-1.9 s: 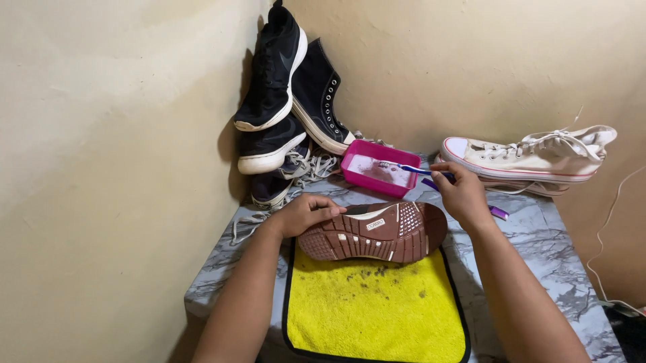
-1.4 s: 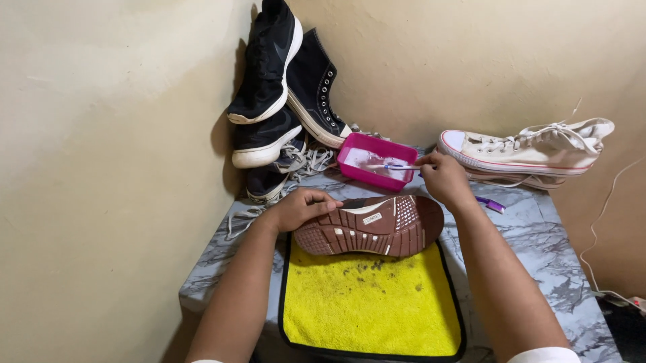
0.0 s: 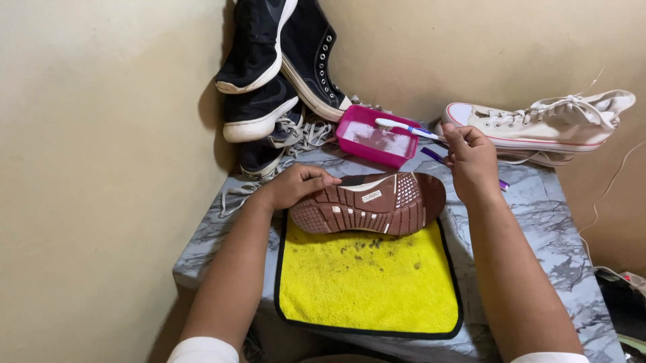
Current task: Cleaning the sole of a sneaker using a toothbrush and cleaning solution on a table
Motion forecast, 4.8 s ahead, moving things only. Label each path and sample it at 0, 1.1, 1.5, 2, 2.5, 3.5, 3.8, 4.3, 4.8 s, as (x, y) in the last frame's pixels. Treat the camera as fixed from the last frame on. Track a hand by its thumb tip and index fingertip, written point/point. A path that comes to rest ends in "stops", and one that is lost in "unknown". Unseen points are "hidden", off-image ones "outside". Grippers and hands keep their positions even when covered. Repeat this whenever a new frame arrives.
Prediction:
white and blue toothbrush: (421, 133) (392, 181) (396, 179) (381, 183) (399, 175) (405, 179) (374, 190) (377, 184) (389, 181)
right hand: (448, 127)/(446, 138) (412, 162)/(424, 160) (417, 160)/(430, 159) (403, 163)/(418, 162) (431, 157)/(442, 153) (441, 158)/(452, 160) (402, 168)/(413, 172) (407, 163)/(418, 169) (424, 161)/(432, 167)

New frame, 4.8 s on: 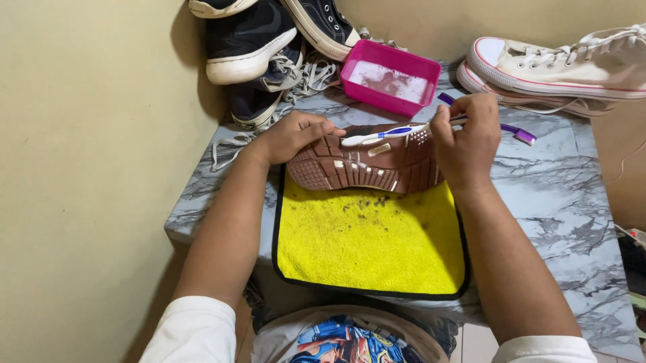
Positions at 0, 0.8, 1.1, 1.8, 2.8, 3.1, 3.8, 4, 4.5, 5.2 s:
white and blue toothbrush: (401, 131) (387, 140) (369, 145) (402, 131) (403, 134) (397, 137) (406, 135) (377, 147) (396, 136) (411, 133)
left hand: (334, 122)/(343, 136) (331, 121)/(343, 136) (328, 119)/(341, 134) (329, 118)/(342, 133) (326, 116)/(344, 127) (326, 117)/(342, 132) (324, 115)/(339, 134) (316, 108)/(333, 132) (318, 135)/(336, 133) (312, 138)/(332, 132)
right hand: (444, 108)/(453, 115) (428, 115)/(440, 117) (410, 121)/(421, 121) (449, 109)/(454, 103) (449, 111)/(454, 104) (441, 113)/(446, 106) (453, 111)/(458, 109) (420, 120)/(423, 117) (443, 113)/(444, 110) (458, 110)/(461, 107)

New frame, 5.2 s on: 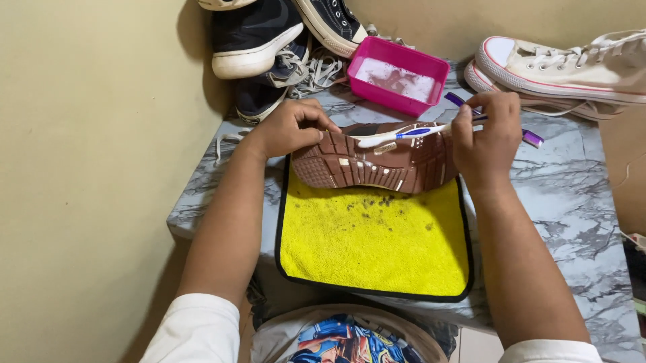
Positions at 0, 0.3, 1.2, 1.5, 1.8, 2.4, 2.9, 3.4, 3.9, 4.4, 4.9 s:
white and blue toothbrush: (418, 132) (397, 138) (418, 135) (416, 136) (420, 137) (429, 131) (432, 132) (444, 134) (446, 136) (445, 139) (428, 142)
right hand: (466, 110)/(470, 107) (444, 113)/(449, 109) (472, 106)/(473, 102) (471, 111)/(470, 106) (477, 109)/(477, 100) (487, 109)/(486, 100) (487, 108)/(492, 96) (503, 105)/(507, 89) (506, 106)/(508, 90) (505, 106)/(507, 85) (484, 112)/(488, 91)

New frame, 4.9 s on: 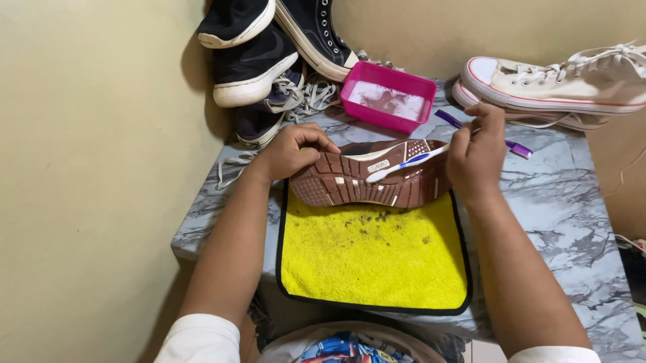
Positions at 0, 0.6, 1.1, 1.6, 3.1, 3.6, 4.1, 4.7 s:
white and blue toothbrush: (419, 158) (382, 165) (379, 164) (385, 157) (389, 172) (389, 171) (394, 170) (400, 167)
left hand: (315, 155)/(337, 151) (313, 156)/(336, 152) (312, 155)/(337, 152) (316, 153)/(336, 151) (320, 126)/(337, 147) stops
right hand: (469, 129)/(471, 109) (429, 140)/(428, 126) (425, 138)/(426, 126) (431, 129)/(435, 122) (402, 180)/(425, 187) (398, 181)/(418, 186) (404, 180)/(424, 184) (410, 173)/(428, 181)

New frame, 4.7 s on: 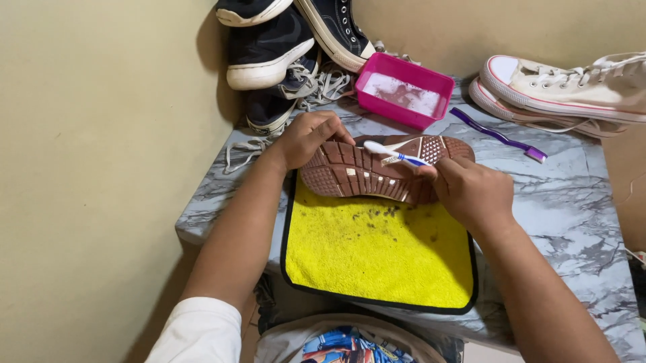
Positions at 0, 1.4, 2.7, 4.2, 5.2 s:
white and blue toothbrush: (415, 161) (374, 186) (390, 160) (449, 98) (439, 89)
left hand: (337, 116)/(351, 140) (338, 117)/(351, 138) (336, 115)/(350, 138) (336, 113)/(349, 137) (326, 104)/(346, 133)
right hand: (425, 168)/(442, 178) (401, 200)/(388, 185) (411, 177)/(401, 160) (461, 105)/(463, 101) (457, 104)/(460, 98)

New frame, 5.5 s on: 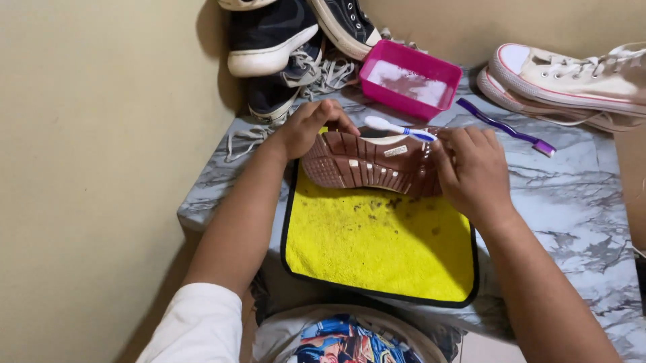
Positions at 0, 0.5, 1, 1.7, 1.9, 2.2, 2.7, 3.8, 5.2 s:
white and blue toothbrush: (422, 135) (380, 172) (375, 182) (384, 177) (363, 181) (386, 173) (379, 182) (381, 187) (374, 163)
left hand: (333, 97)/(353, 129) (339, 106)/(361, 139) (339, 104)/(362, 138) (337, 103)/(362, 137) (340, 105)/(362, 139) (340, 105)/(361, 137) (340, 106)/(362, 139) (338, 103)/(358, 135) (330, 99)/(350, 138)
right hand: (437, 143)/(440, 136) (401, 173)/(410, 175) (395, 182)/(401, 185) (407, 179)/(413, 178) (382, 185)/(390, 187) (408, 177)/(416, 178) (397, 188)/(409, 189) (398, 190)/(411, 193) (401, 182)/(386, 160)

